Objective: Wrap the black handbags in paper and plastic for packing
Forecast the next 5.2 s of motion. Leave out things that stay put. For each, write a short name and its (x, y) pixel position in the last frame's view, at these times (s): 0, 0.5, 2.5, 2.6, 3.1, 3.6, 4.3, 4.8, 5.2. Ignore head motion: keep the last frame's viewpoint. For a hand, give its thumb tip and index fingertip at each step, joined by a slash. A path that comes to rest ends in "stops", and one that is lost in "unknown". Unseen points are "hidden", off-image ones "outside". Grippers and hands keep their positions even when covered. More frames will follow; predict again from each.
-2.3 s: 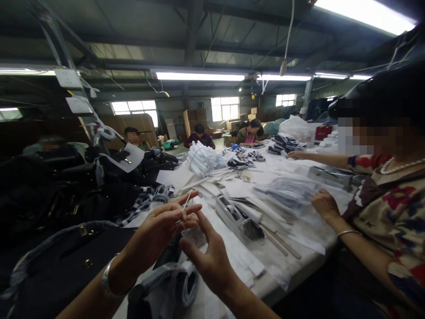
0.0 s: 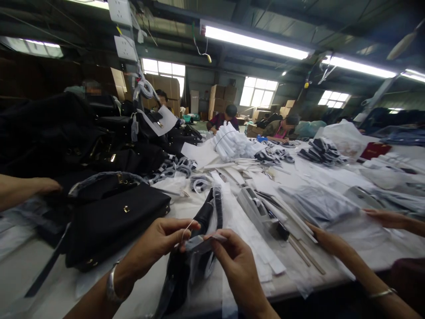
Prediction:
wrapped black handbag with coiled strap: (191, 259) (211, 267) (210, 198) (216, 191) (269, 158) (299, 176) stops
brown hang tag with string: (186, 236) (199, 234) hidden hidden (243, 148) (276, 156) hidden hidden hidden
black handbag with gold clasp: (116, 220) (116, 220) (116, 220) (116, 220) (116, 220) (116, 220) (116, 220) (120, 211) (117, 211)
left hand: (192, 232)/(197, 227) (198, 249)/(203, 231) unknown
right hand: (212, 244)/(210, 245) (197, 240)/(196, 206) (314, 218)/(321, 225) (311, 211)/(318, 216) (280, 156)/(276, 156) (274, 190)/(276, 194) (227, 195)/(221, 192) (163, 194)/(163, 204) (167, 196)/(165, 195)

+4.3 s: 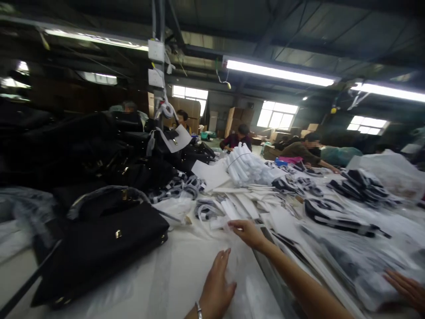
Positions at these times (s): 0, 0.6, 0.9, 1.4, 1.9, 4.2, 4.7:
black handbag with gold clasp: (103, 248) (110, 246) (114, 245) (163, 318) outside hidden outside
white tissue paper sheet: hidden hidden hidden hidden hidden (254, 205) (149, 242)
left hand: (229, 288)/(229, 253) (65, 252)/(43, 249) (74, 262)/(67, 245) outside/(119, 290) outside unknown
right hand: (234, 232)/(228, 226) (160, 222)/(159, 232) (162, 227)/(162, 222) outside/(221, 285) outside/(177, 318) (245, 223)/(241, 220) (210, 293)/(191, 260)

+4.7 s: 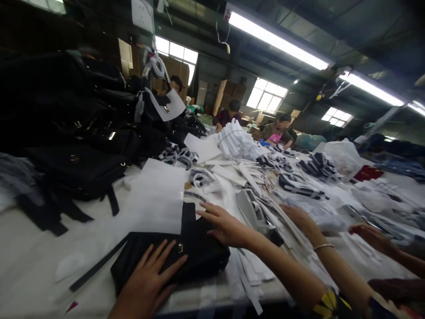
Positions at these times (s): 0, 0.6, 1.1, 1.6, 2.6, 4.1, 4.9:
black handbag with gold clasp: (176, 255) (173, 255) (172, 262) (175, 252) (178, 248) (178, 249) (180, 220)
white tissue paper sheet: (157, 197) (149, 196) (169, 242) (168, 243) (178, 243) (177, 248) (181, 232)
left hand: (172, 278)/(185, 257) (167, 278)/(185, 257) (170, 284)/(182, 265) (171, 286)/(176, 271) (172, 256)/(178, 231) (164, 265)/(175, 242) (169, 223)/(171, 219)
right hand: (212, 229)/(196, 209) (169, 183)/(171, 176) (187, 266)/(175, 257) (175, 266)/(172, 253) (184, 250)/(179, 240) (185, 256)/(180, 232) (196, 218)/(195, 218)

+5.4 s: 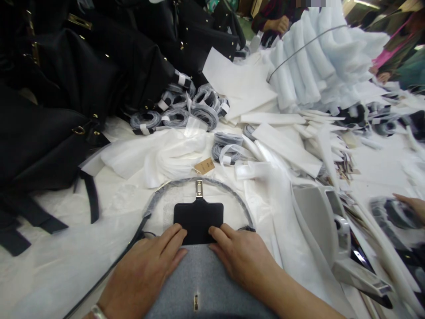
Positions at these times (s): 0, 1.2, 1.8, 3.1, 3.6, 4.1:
black handbag with gold clasp: (197, 275) outside outside (202, 282) (199, 295) (195, 312)
white tissue paper sheet: (197, 284) (201, 315) outside (240, 268) (223, 288) (201, 314)
white rectangular foam pad: hidden hidden hidden (409, 192) (348, 153) (315, 132)
left hand: (184, 253)/(186, 232) outside/(209, 297) outside unknown
right hand: (213, 245)/(209, 232) (205, 254)/(200, 243) outside (195, 318)/(191, 303) unknown

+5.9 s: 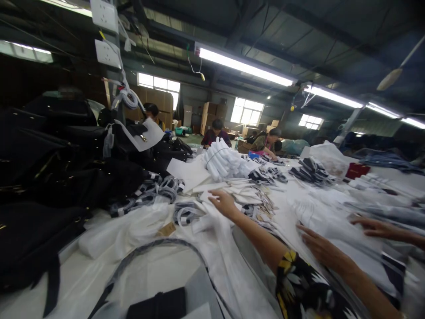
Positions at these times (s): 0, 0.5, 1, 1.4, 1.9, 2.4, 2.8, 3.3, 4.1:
long white foam roll: hidden (225, 170) outside outside outside hidden hidden hidden hidden
right hand: (209, 199)/(206, 194) (220, 174)/(222, 174) (250, 287)/(237, 279) outside outside outside outside outside outside

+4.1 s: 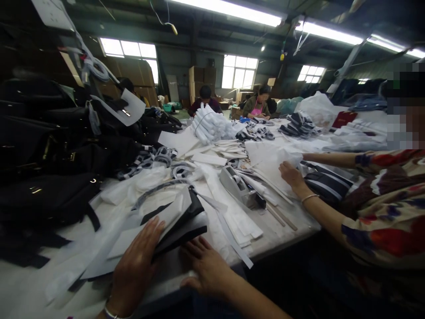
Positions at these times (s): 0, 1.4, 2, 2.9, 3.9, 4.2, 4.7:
black handbag with gold clasp: (156, 235) (157, 243) (148, 251) stops
white tissue paper sheet: (149, 237) (157, 246) (146, 254) (143, 257) (142, 255) (142, 255) (146, 255)
white rectangular foam pad: (151, 226) (161, 241) (150, 249) (148, 250) (145, 249) (147, 248) (150, 249)
clear plastic strip: (187, 255) (181, 200) (174, 192) (179, 236) (181, 228) (182, 238) (186, 245)
left hand: (157, 249)/(160, 224) (165, 259)/(182, 240) (153, 269)/(174, 247) (158, 267)/(178, 248) (156, 266)/(176, 244) (156, 267)/(175, 243) (160, 266)/(177, 246)
right hand: (183, 281)/(179, 249) (176, 197)/(179, 195) (171, 192)/(170, 191) (180, 248)/(175, 238) (178, 228)/(182, 229) (181, 241)/(185, 244) (194, 258)/(184, 255)

